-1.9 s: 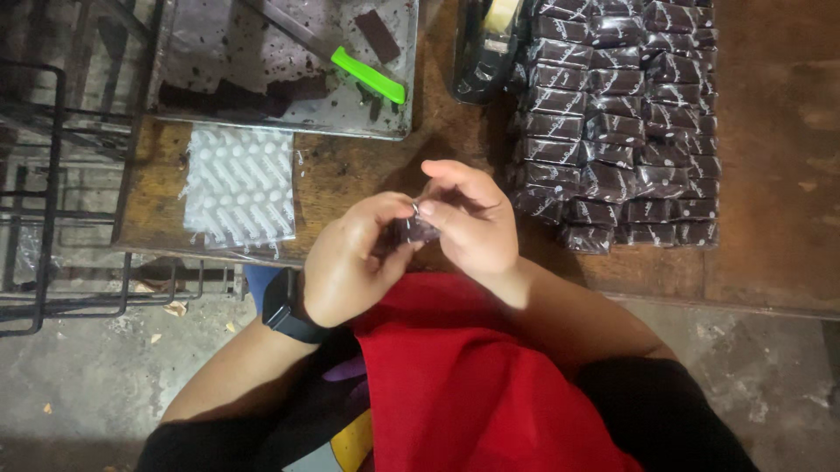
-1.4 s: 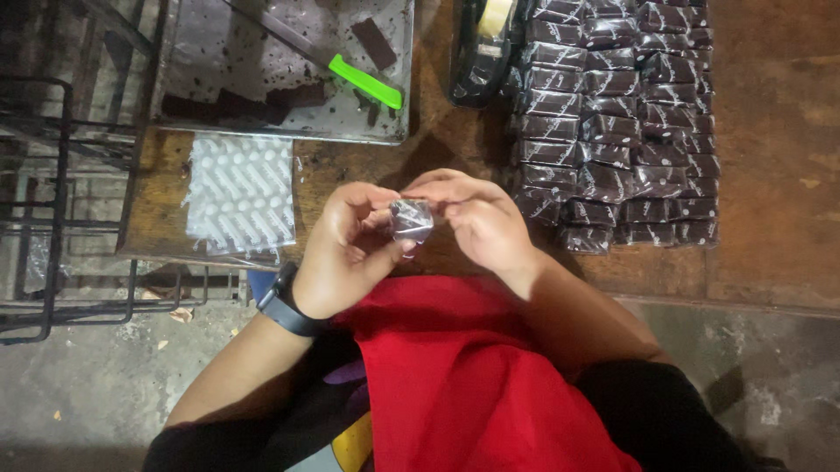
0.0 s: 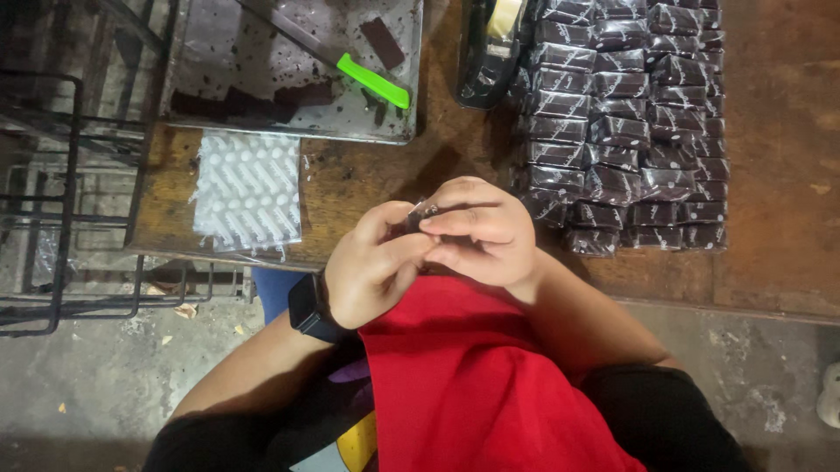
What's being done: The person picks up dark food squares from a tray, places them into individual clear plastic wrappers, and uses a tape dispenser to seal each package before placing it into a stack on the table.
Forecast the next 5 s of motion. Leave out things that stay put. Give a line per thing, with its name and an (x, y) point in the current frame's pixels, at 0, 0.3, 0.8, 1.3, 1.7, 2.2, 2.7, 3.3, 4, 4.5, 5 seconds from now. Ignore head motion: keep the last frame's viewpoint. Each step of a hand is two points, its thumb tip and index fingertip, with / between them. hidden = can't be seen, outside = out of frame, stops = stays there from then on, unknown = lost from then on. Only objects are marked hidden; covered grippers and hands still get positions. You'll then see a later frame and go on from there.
dark food square in clear printed wrapper: (419, 219) (419, 225) (423, 236) (421, 224) (405, 200) (411, 212) (411, 221) (432, 240) (442, 203) hidden hidden
left hand: (414, 257)/(431, 242) (422, 257)/(428, 240) (417, 253)/(417, 224) (414, 244)/(420, 223) (414, 224)/(394, 194) (422, 233)/(408, 193) (424, 240)/(414, 204) (422, 257)/(404, 221) (428, 233)/(432, 178) (383, 220)/(390, 208) (378, 220)/(377, 215)
right hand: (430, 254)/(428, 224) (430, 235)/(435, 218) (447, 233)/(429, 232) (516, 27)/(513, 37) (508, 67)/(496, 77) (427, 197)/(430, 191) (425, 216)/(433, 199) (430, 205)/(438, 182) (443, 221)/(442, 170) unknown

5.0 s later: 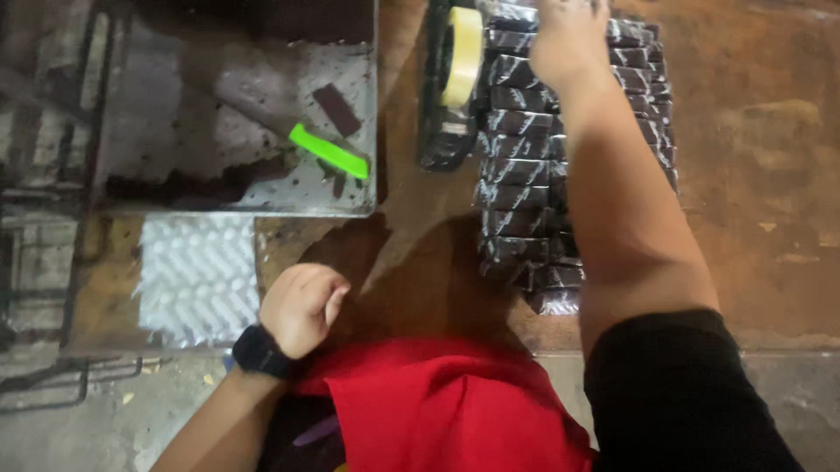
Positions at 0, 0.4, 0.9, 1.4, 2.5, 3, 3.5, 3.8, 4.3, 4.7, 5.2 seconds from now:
dark food square: hidden hidden hidden hidden hidden hidden hidden (277, 34) (368, 252) (381, 270) (385, 274)
clear printed plastic wrapper: hidden (205, 260) (231, 272) (227, 286) (369, 290) (386, 272) (373, 288) (372, 281) (381, 274) (385, 281) (386, 283)
clear printed plastic wrapper: hidden hidden hidden hidden (245, 278) (280, 282) stops
left hand: (342, 291)/(340, 287) (163, 285)/(154, 273) (207, 283)/(213, 278) (220, 284)/(228, 282) (276, 314)/(268, 303) (278, 185)/(272, 167) (268, 68)/(251, 64) (274, 61)/(238, 34) (355, 271)/(336, 247) (376, 290)/(363, 262) (380, 294)/(369, 266)
right hand: (556, 25)/(540, 6) (596, 135)/(591, 112) (532, 254)/(526, 239) (511, 299)/(496, 284) (405, 333)/(400, 299) (416, 328)/(409, 307) (415, 338)/(402, 325) (414, 333)/(401, 319) (414, 328)/(408, 314) (419, 337)/(409, 323) (422, 339)/(411, 326)

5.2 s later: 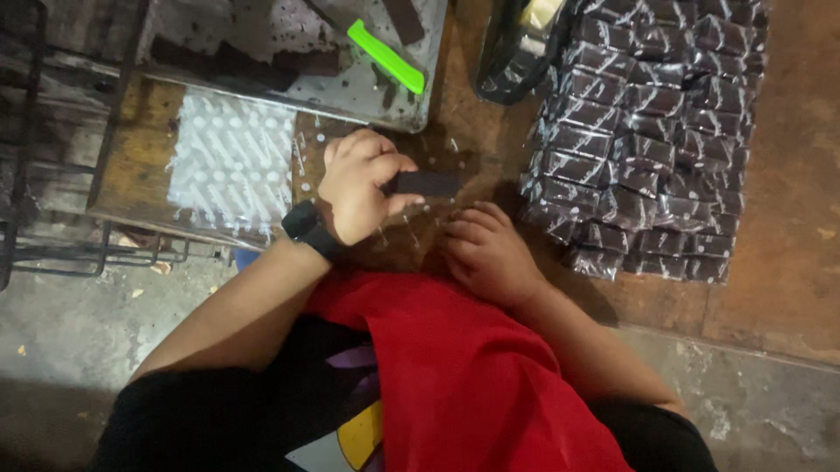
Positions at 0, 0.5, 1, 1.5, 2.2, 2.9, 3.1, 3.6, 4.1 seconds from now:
dark food square: (425, 185) (424, 182) (426, 193) (411, 175) (435, 167) (431, 200) (430, 200) (428, 208) (462, 146)
clear printed plastic wrapper: (423, 197) (424, 190) (427, 194) (414, 174) (436, 163) (433, 200) (433, 199) (431, 208) (462, 143)
left hand: (417, 204)/(412, 170) (397, 256)/(398, 234) (400, 207)/(391, 201) (400, 169)/(394, 167) (414, 204)/(440, 174) (413, 213)/(439, 185) (414, 216)/(434, 191) (413, 213)/(427, 190) (445, 182)/(426, 159)
right hand: (448, 260)/(440, 244) (449, 258)/(445, 248) (434, 225)/(442, 213) (435, 175)/(444, 168) (444, 165)/(441, 143) (439, 176)/(443, 164) (437, 175)/(443, 167) (446, 220)/(445, 210) (477, 188)/(491, 181)

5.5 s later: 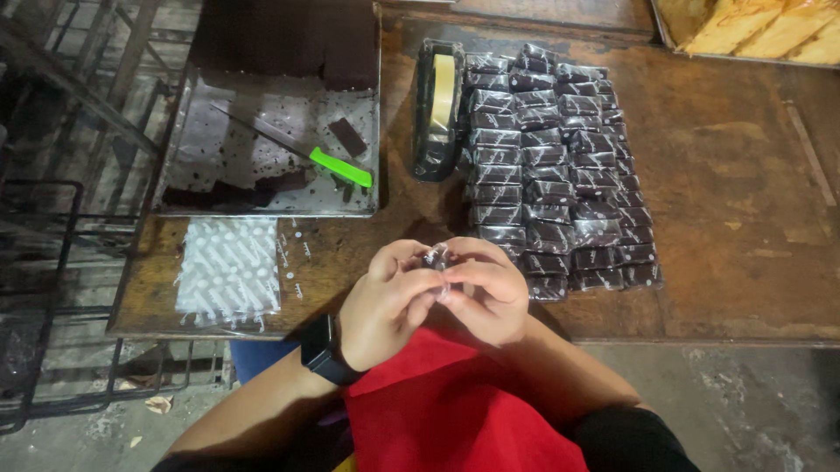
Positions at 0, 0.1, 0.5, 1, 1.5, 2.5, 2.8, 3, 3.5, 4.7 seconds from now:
dark food square: (434, 261) (433, 268) (429, 275) (418, 270) (389, 263) (375, 258) (374, 257) (373, 251) (378, 260) (395, 279)
clear printed plastic wrapper: (434, 261) (433, 268) (429, 275) (418, 270) (389, 263) (375, 258) (374, 257) (373, 251) (378, 260) (395, 279)
left hand: (432, 298)/(441, 278) (432, 300)/(441, 282) (427, 301)/(444, 292) (412, 286)/(420, 264) (389, 280)/(387, 262) (386, 274)/(372, 252) (386, 271)/(370, 248) (384, 265)/(365, 238) (391, 275)/(379, 242) (398, 298)/(370, 264)
right hand: (442, 291)/(449, 275) (443, 289)/(450, 276) (445, 279)/(448, 267) (446, 266)/(441, 249) (454, 119)/(452, 126) (445, 135)/(441, 137) (431, 157)/(424, 162) (409, 179)/(404, 184) (394, 245)/(389, 241) (395, 253)/(391, 242)

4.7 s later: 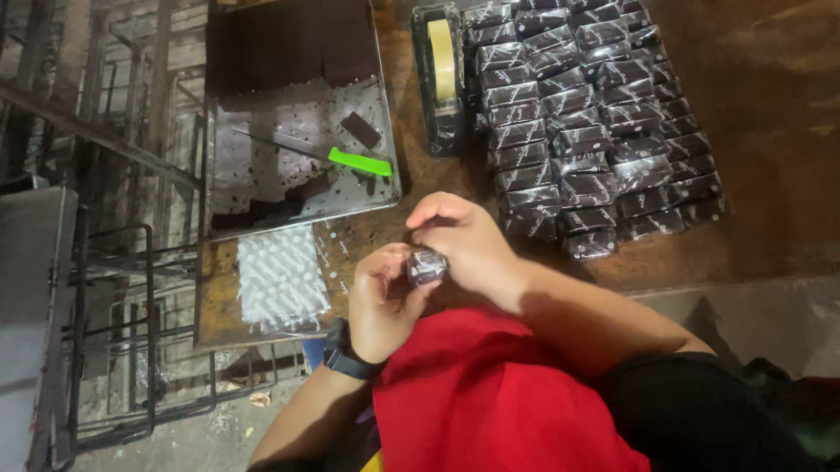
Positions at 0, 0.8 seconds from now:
dark food square: (425, 266) (392, 246)
clear printed plastic wrapper: (425, 266) (392, 246)
left hand: (432, 284)/(395, 256) (405, 271)/(367, 217)
right hand: (421, 240)/(415, 229) (403, 284)/(401, 232)

